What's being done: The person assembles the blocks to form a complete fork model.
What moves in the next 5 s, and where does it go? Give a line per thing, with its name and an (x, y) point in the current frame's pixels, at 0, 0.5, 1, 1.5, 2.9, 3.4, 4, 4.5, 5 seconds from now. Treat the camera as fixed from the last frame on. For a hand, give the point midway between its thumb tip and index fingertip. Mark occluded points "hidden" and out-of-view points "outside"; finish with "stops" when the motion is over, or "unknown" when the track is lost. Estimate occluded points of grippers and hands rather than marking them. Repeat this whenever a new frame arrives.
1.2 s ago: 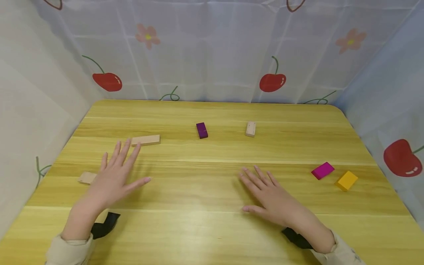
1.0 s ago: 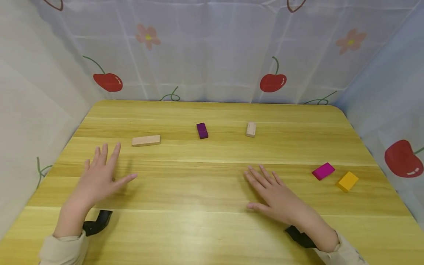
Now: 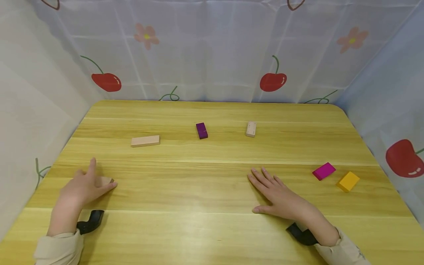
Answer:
long plain wooden block: (99, 180) (98, 181) (98, 181) (98, 181) (147, 158) (195, 165) (218, 171) (222, 162) (222, 163)
left hand: (105, 170) (102, 173) (102, 174) (103, 174) (151, 157) (199, 164) (223, 171) (227, 163) (227, 163)
right hand: (252, 192) (252, 182) (252, 139) (251, 127) unknown

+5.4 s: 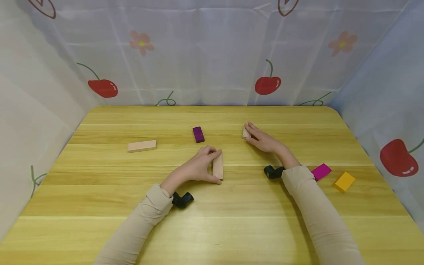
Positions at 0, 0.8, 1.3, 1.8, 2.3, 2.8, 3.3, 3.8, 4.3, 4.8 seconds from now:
long plain wooden block: (142, 146) (142, 146) (142, 146) (142, 146) (142, 145) (142, 145) (147, 141) (174, 132) (206, 137) (216, 143)
left hand: (223, 166) (183, 137) (140, 137) (136, 143) (136, 147) (134, 148) (140, 144) (166, 134) (198, 138) (208, 142)

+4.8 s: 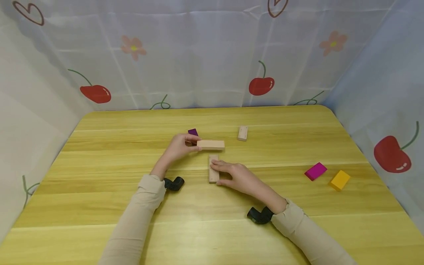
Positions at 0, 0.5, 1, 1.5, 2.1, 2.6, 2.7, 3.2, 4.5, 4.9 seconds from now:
short plain wooden block: (243, 133) (243, 133) (243, 133) (243, 133) (243, 133) (243, 133) (242, 133) (242, 133) (227, 176) (224, 188)
left hand: (203, 145) (203, 145) (206, 150) (206, 151) (210, 152) (219, 161) stops

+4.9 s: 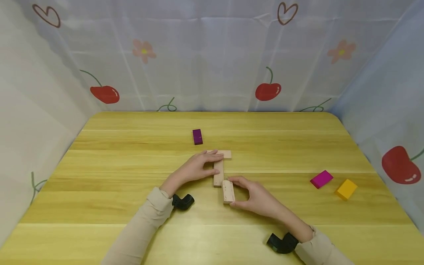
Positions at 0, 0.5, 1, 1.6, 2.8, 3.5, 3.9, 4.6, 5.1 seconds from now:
short plain wooden block: (229, 191) (225, 197) (223, 197) (219, 196) stops
magenta block: (321, 179) (321, 179) (321, 179) (321, 179) (321, 179) (321, 177) (318, 174) (284, 147) (247, 140)
right hand: (230, 192) (228, 196) (225, 197) (221, 195) (291, 164) (319, 178) (318, 173) (286, 146) (248, 139)

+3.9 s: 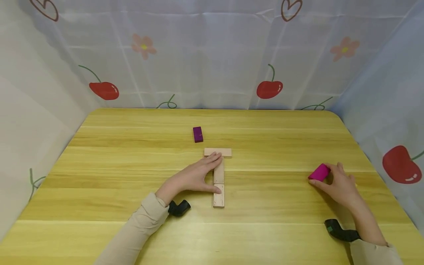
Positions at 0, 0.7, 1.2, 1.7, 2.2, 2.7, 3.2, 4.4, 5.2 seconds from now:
magenta block: (319, 173) (285, 146) (247, 139) (235, 139) (233, 140) (231, 143) stops
right hand: (319, 172) (287, 145) (249, 138) (236, 138) (235, 137) (235, 136) (255, 132) (347, 179) (343, 178)

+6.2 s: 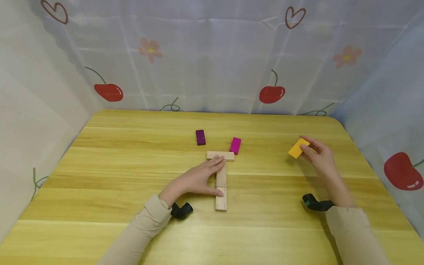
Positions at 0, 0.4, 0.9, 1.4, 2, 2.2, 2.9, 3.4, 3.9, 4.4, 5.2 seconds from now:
yellow block: (299, 148) (246, 132) (220, 137) (220, 141) stops
right hand: (301, 140) (249, 124) (220, 130) (219, 134) (220, 136) (220, 138) (219, 141) (227, 148) (225, 170) unknown

